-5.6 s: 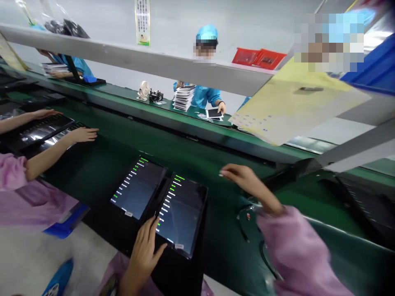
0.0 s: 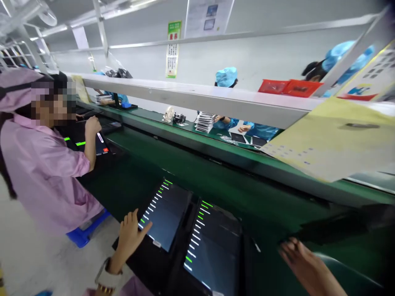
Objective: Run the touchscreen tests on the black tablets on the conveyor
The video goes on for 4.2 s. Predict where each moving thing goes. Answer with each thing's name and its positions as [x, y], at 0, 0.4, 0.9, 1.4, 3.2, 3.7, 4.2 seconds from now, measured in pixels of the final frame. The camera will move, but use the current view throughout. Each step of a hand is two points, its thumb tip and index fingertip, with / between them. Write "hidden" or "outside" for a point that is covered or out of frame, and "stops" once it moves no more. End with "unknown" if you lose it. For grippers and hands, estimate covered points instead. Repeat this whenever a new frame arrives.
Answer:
left hand: [147, 222]/[136, 210] [149, 216]/[145, 214] [149, 246]/[140, 225] [156, 241]/[150, 215] [212, 280]/outside unknown

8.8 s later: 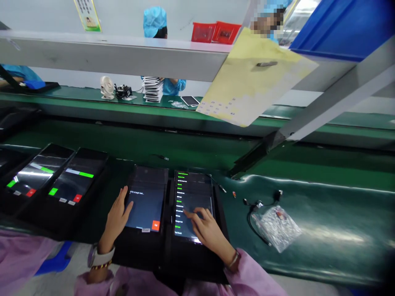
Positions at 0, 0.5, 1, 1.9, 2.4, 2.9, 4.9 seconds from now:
left hand: [131, 201]/[126, 187] [128, 201]/[127, 188] [124, 201]/[127, 189] [125, 206]/[124, 192] [158, 267]/[140, 235] [164, 263]/[143, 237] unknown
right hand: [195, 221]/[183, 211] [187, 171]/[188, 172] [184, 166]/[189, 169] unknown

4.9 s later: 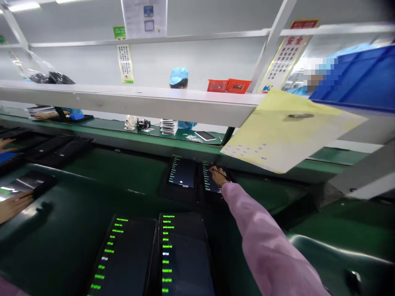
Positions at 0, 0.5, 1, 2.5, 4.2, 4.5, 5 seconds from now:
black tray with two tablets: [156, 259] [156, 259] [156, 259] [156, 259] [150, 223] [164, 185] [166, 173]
right hand: [207, 172]/[210, 172] [182, 169]/[184, 168] [193, 180]/[192, 183] [292, 291]/[280, 278] [186, 242]/[195, 218] [197, 234]/[203, 216] [196, 236]/[199, 219]

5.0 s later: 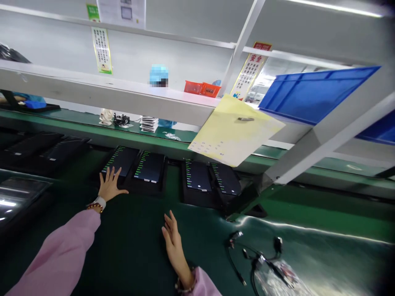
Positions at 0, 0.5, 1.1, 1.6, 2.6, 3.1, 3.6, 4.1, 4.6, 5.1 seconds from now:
black tray with two tablets: [134, 168] [134, 184] stops
black tray with two tablets: [17, 201] [17, 201] [17, 201] [17, 201] outside [105, 271] [117, 285] [126, 277] stops
left hand: [131, 188]/[119, 169] [115, 193]/[106, 182] [53, 217]/[23, 217] [57, 225]/[38, 219] [13, 265]/[17, 255] outside/[176, 291] outside outside outside outside/[40, 287]
right hand: [166, 226]/[171, 211] [165, 228]/[166, 214] [166, 229]/[166, 218] [164, 230]/[167, 218] [164, 230]/[166, 219] [172, 233]/[175, 217] [169, 242]/[180, 216] [166, 295]/[154, 286] outside outside

